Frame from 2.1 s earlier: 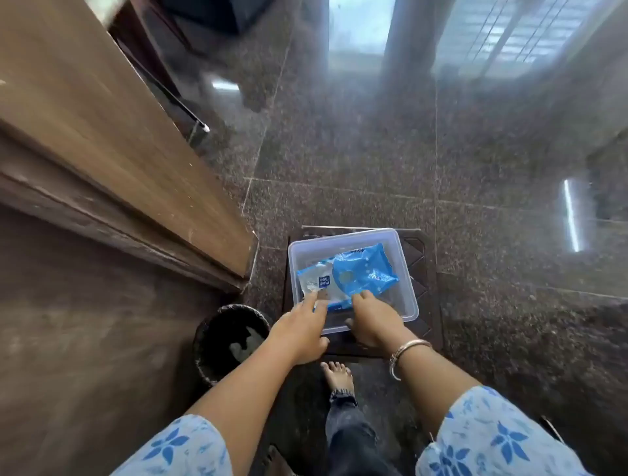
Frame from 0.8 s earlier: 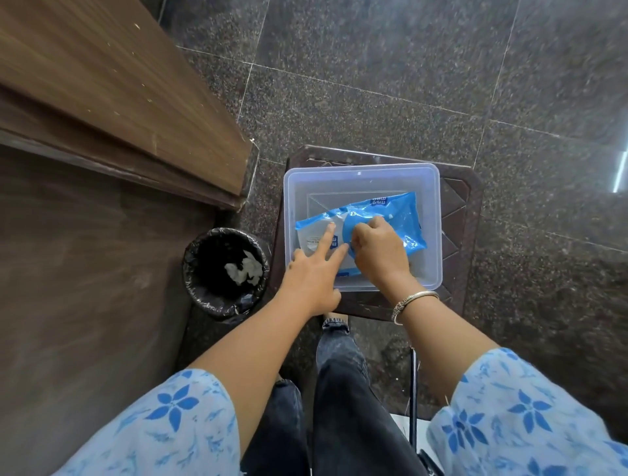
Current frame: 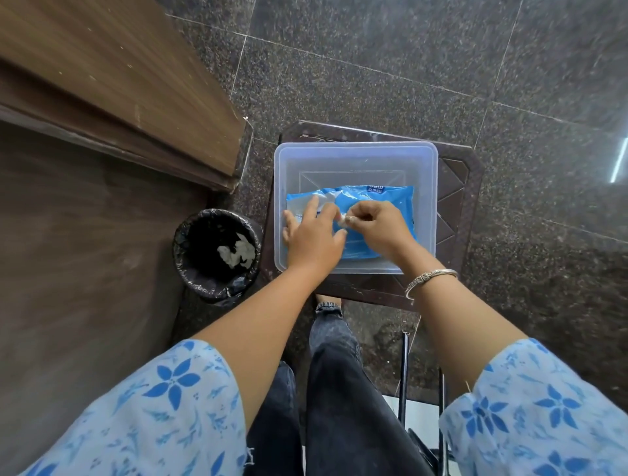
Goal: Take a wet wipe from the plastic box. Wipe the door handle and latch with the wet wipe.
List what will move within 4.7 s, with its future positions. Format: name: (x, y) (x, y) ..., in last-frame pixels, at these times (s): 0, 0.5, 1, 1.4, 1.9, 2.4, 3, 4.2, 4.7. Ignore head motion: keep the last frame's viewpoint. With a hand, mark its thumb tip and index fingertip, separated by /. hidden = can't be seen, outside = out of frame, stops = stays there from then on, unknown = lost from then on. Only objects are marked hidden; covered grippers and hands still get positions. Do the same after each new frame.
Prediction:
blue wet wipe packet: (350, 222) (352, 226) (351, 226) (342, 231) (342, 231) (342, 231) hidden hidden hidden
white wet wipe: (344, 220) (355, 225) (361, 215) (360, 252) (142, 393) hidden hidden hidden hidden
left hand: (343, 229)/(337, 222) (338, 223)/(338, 223) (349, 226)/(338, 200) (347, 249)/(343, 224) (106, 362)/(87, 358) unknown
right hand: (346, 219)/(348, 223) (354, 207)/(345, 212) (358, 205)/(357, 204) (360, 227)/(351, 224) (143, 340)/(104, 364) unknown

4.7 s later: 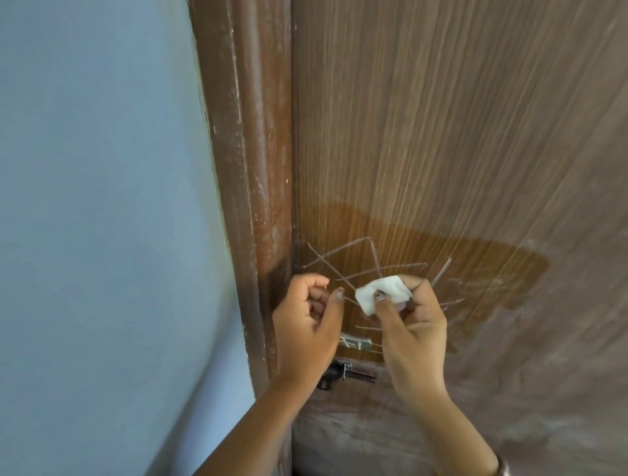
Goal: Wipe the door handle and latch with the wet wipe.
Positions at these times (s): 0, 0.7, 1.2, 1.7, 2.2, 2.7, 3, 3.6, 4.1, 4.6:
white wet wipe: (383, 293) (296, 277) (291, 281) (327, 283) (327, 301) (326, 305) (355, 300) (331, 315) (326, 313) (324, 311)
left hand: (344, 293)/(334, 280) (308, 324)/(294, 313) (307, 327)/(296, 320) (306, 330)/(297, 322) (307, 332)/(299, 324) (308, 334)/(297, 327) (307, 337)/(298, 327) stops
right hand: (377, 293)/(378, 285) (317, 282)/(311, 285) (317, 282)/(310, 288) (342, 302)/(334, 284) (334, 305)/(326, 298) (335, 307)/(326, 312) (366, 304)/(365, 296) (318, 335)/(325, 313) (315, 335)/(315, 313) (310, 335)/(309, 319)

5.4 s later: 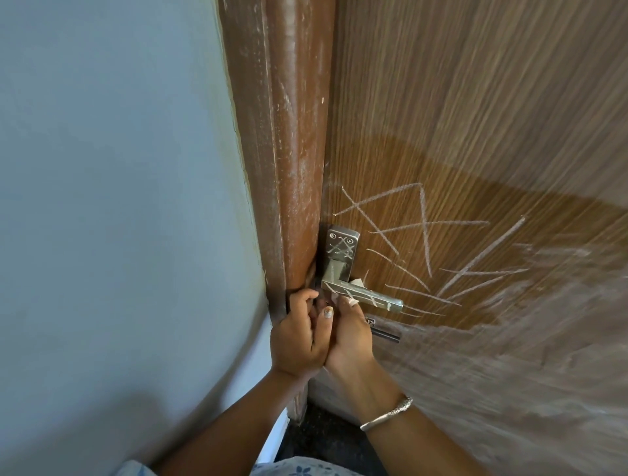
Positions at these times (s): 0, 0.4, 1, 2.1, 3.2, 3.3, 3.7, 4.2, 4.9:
white wet wipe: (354, 290) (319, 287) (318, 284) (315, 270) (315, 237) (316, 241) (318, 248) (321, 258) (318, 291)
left hand: (328, 304)/(319, 292) (325, 306)/(318, 293) (327, 306)/(319, 292) (329, 289)/(327, 266) (329, 231)/(355, 242) (333, 238)/(356, 246) (332, 251)/(338, 233) (314, 255)/(331, 243) (297, 292)/(323, 283)
right hand: (333, 300)/(327, 297) (322, 296)/(318, 296) (324, 297)/(318, 297) (333, 312)/(316, 312) (340, 297)/(340, 271) (342, 300)/(341, 274) (350, 316)/(349, 287) (348, 322)/(349, 293) (349, 329)/(349, 303)

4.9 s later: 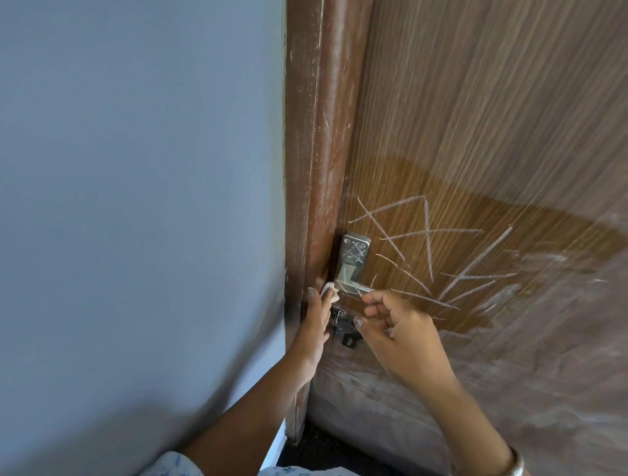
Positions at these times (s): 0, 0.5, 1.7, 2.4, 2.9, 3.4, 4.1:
white wet wipe: (330, 292) (330, 302) (332, 291) (336, 289) (345, 294) (340, 297) (344, 243)
left hand: (311, 290)/(334, 286) (321, 300)/(337, 298) (318, 329)/(318, 326) (318, 326)/(319, 315) (320, 327)/(319, 318) (332, 321)/(329, 301) (325, 285)/(329, 267)
right hand: (359, 322)/(359, 299) (342, 339)/(344, 335) (334, 283)/(334, 293) (333, 284)/(338, 294) (341, 293)/(345, 301) (339, 293)/(338, 302) (359, 249)/(354, 242)

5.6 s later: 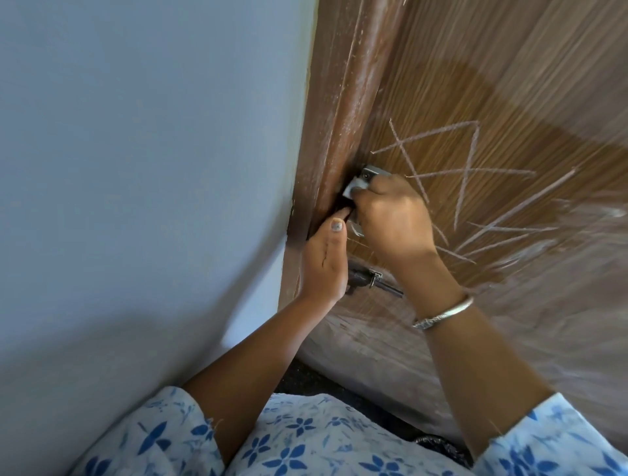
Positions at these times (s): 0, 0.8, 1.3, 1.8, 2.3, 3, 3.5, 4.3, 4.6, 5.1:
white wet wipe: (355, 187) (374, 210) (356, 196) (361, 192) (365, 194) (380, 213) (369, 221) (372, 213) (358, 205) (358, 210)
right hand: (374, 215)/(369, 211) (396, 220)/(382, 215) (369, 206)/(357, 195) (382, 209)/(372, 200) (383, 208)/(373, 199) (390, 205)/(383, 203) (386, 205)/(385, 206) (385, 205)/(388, 206) (378, 202)/(368, 201) (379, 207)/(364, 202)

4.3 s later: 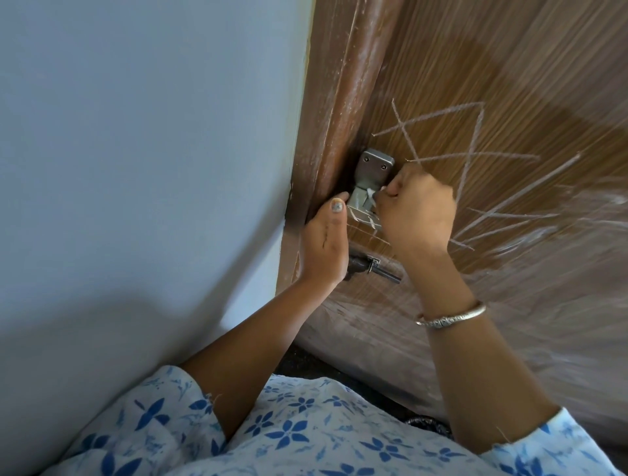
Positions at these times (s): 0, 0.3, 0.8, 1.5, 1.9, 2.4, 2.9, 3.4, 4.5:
white wet wipe: (372, 197) (358, 189) (358, 195) (367, 205) (366, 204) (361, 206) (362, 183) (361, 183) hidden
left hand: (335, 204)/(348, 192) (337, 203)/(350, 188) (334, 203)/(350, 188) (335, 205)/(348, 192) (335, 204)/(349, 191) (344, 209)/(346, 194) (363, 213)/(357, 182) (371, 224)/(360, 165) (348, 217)/(353, 206)
right hand: (386, 190)/(389, 190) (379, 186)/(369, 185) (380, 192)/(364, 186) (386, 198)/(368, 188) (383, 194)/(365, 185) (374, 195)/(353, 190) (360, 188)/(359, 162) (384, 180)/(390, 160) (376, 191)/(378, 170)

